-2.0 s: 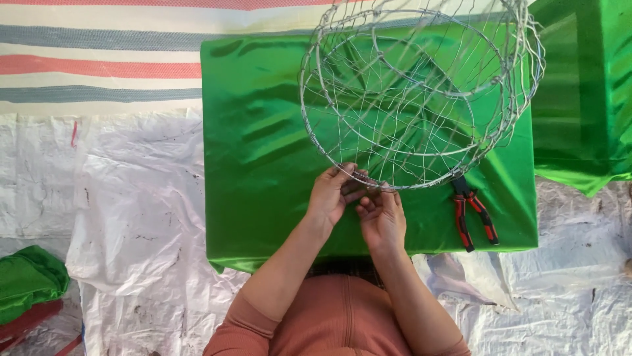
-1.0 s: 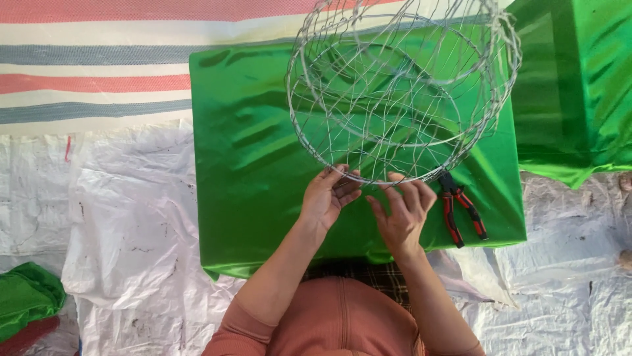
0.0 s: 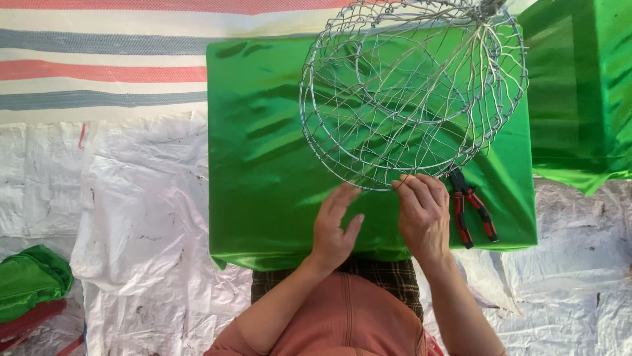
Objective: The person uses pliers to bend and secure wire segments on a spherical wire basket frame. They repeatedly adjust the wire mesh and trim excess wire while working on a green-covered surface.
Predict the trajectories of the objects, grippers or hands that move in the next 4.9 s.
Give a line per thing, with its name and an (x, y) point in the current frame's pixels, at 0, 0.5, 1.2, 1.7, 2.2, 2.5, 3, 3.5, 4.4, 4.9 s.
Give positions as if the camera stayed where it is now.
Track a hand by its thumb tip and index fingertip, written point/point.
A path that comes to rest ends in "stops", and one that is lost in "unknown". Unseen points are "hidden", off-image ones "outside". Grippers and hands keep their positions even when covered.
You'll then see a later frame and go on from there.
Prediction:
round wire basket frame: (413, 91) (412, 87) (413, 87) (408, 87) (408, 87) (408, 87) (411, 87) (414, 81) stops
left hand: (361, 215)/(359, 191) (373, 192)/(383, 174) (360, 192)/(336, 169) (339, 201)/(328, 191) (324, 195)/(321, 182) (339, 203)/(335, 189) (352, 202)/(341, 176) (359, 185)/(365, 176) (358, 196)/(354, 168) (350, 195)/(338, 179)
right hand: (402, 188)/(395, 183) (398, 187)/(388, 188) (390, 187)/(383, 185) (387, 197)/(386, 197) (394, 205)/(394, 203) (389, 200)/(388, 200) (378, 195)/(373, 190) (385, 184)/(369, 185) (389, 179)/(370, 179) (384, 178)/(374, 184)

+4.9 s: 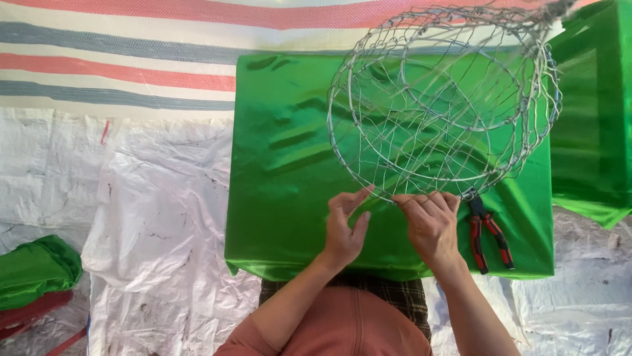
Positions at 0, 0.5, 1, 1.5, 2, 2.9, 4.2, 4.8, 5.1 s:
round wire basket frame: (443, 104) (445, 102) (441, 104) (441, 106) (442, 104) (438, 105) (436, 113) (437, 111) (429, 109)
left hand: (368, 212)/(358, 195) (373, 191)/(381, 182) (372, 194)/(380, 188) (356, 195)/(346, 172) (362, 191)/(363, 181) (369, 191)/(366, 198) (382, 182)/(385, 162) (371, 169)/(377, 160) (382, 186)/(379, 160)
right hand: (406, 199)/(395, 204) (407, 195)/(396, 199) (401, 201)/(391, 200) (381, 205)/(398, 204) (383, 201)/(398, 206) (376, 200)/(390, 205) (374, 205)/(390, 210) (388, 214)/(398, 197) (411, 216)/(418, 205)

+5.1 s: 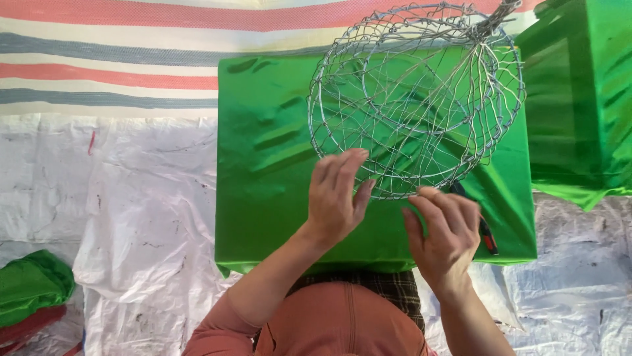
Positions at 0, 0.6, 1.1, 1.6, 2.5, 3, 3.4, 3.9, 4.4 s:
round wire basket frame: (416, 100) (418, 99) (414, 95) (404, 90) (410, 86) stops
left hand: (374, 179)/(370, 153) (394, 158)/(386, 153) (374, 159)/(379, 145) (377, 169)/(384, 149) (400, 136)/(400, 95) (407, 133)/(388, 116) (411, 128)/(390, 117) stops
right hand: (404, 206)/(411, 195) (389, 152)/(416, 149) (384, 135)/(391, 133) (388, 134)/(389, 129) (403, 171)/(409, 167) (398, 183)/(409, 172) (383, 162)/(415, 135) (378, 149)/(398, 142) (398, 161)/(422, 144)

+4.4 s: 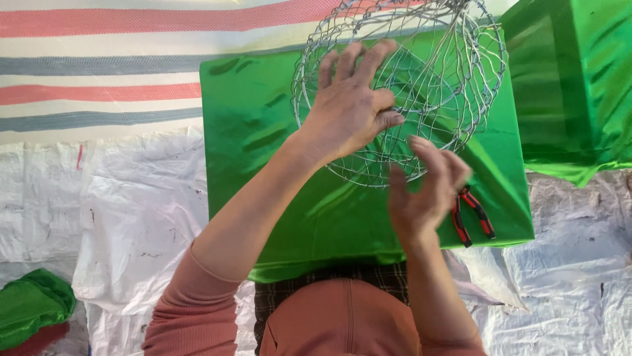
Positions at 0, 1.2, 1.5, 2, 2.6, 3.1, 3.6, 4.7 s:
round wire basket frame: (399, 85) (398, 98) (400, 96) (401, 85) (398, 83) (397, 85) (398, 90) (400, 91)
left hand: (404, 123)/(381, 121) (331, 196)/(331, 183) (346, 196)/(337, 169) (346, 187)/(341, 168) (350, 186)/(348, 172) (354, 182)/(359, 180) (356, 187)/(362, 184) (362, 193)/(367, 186)
right hand: (391, 161)/(414, 142) (395, 204)/(398, 198) (385, 193)/(386, 188) (392, 182)/(395, 181) (397, 174)/(402, 174) (402, 197)/(408, 193) (374, 189)/(364, 188) (361, 188)/(371, 189)

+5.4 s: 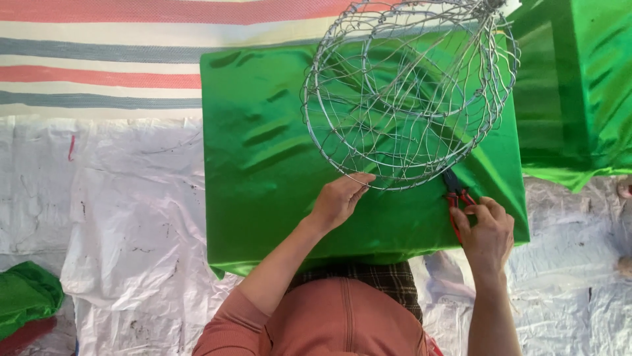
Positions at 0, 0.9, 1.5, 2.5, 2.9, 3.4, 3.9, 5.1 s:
round wire basket frame: (410, 91) (409, 92) (415, 79) (417, 67) (412, 76) (412, 72) (416, 76) (419, 83)
red and black pliers: (461, 203) (440, 266) (382, 240) (387, 217) (400, 215) (401, 204) (411, 201) (419, 211)
left hand: (365, 189)/(373, 182) (361, 189)/(353, 187) (378, 173)/(375, 169) (381, 160)/(379, 158) (374, 167)/(384, 152) (371, 161)/(383, 151) (374, 161)/(382, 155) (370, 174)/(374, 174)
right hand: (453, 210)/(468, 213) (455, 271)/(433, 270) (382, 271)/(376, 250) (383, 253)/(381, 231) (377, 241)/(381, 218) (387, 233)/(388, 214) (402, 235)/(405, 217) (412, 240)/(413, 224)

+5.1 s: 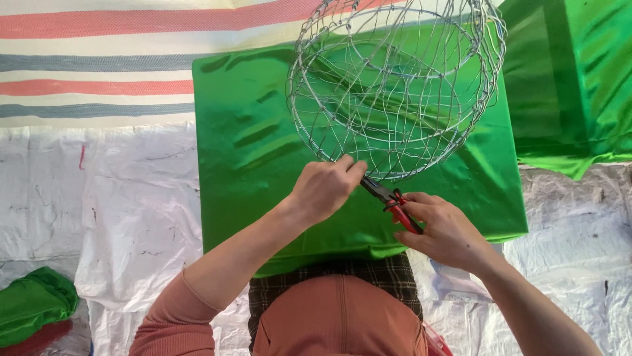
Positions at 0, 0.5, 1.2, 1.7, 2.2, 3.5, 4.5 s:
round wire basket frame: (396, 79) (392, 90) (386, 101) stops
red and black pliers: (392, 205) (383, 213) (448, 209) stops
left hand: (354, 171)/(358, 171) (350, 184)/(353, 183) (331, 205)/(335, 195) (346, 221)/(332, 188) (367, 243)/(360, 211) (379, 245)/(366, 207) (381, 234)/(352, 189)
right hand: (397, 235)/(399, 219) (390, 229)/(396, 222) (440, 225)/(454, 221) (404, 219)/(407, 213) (380, 207)/(389, 194) (414, 191)/(427, 174) (421, 173)/(420, 166)

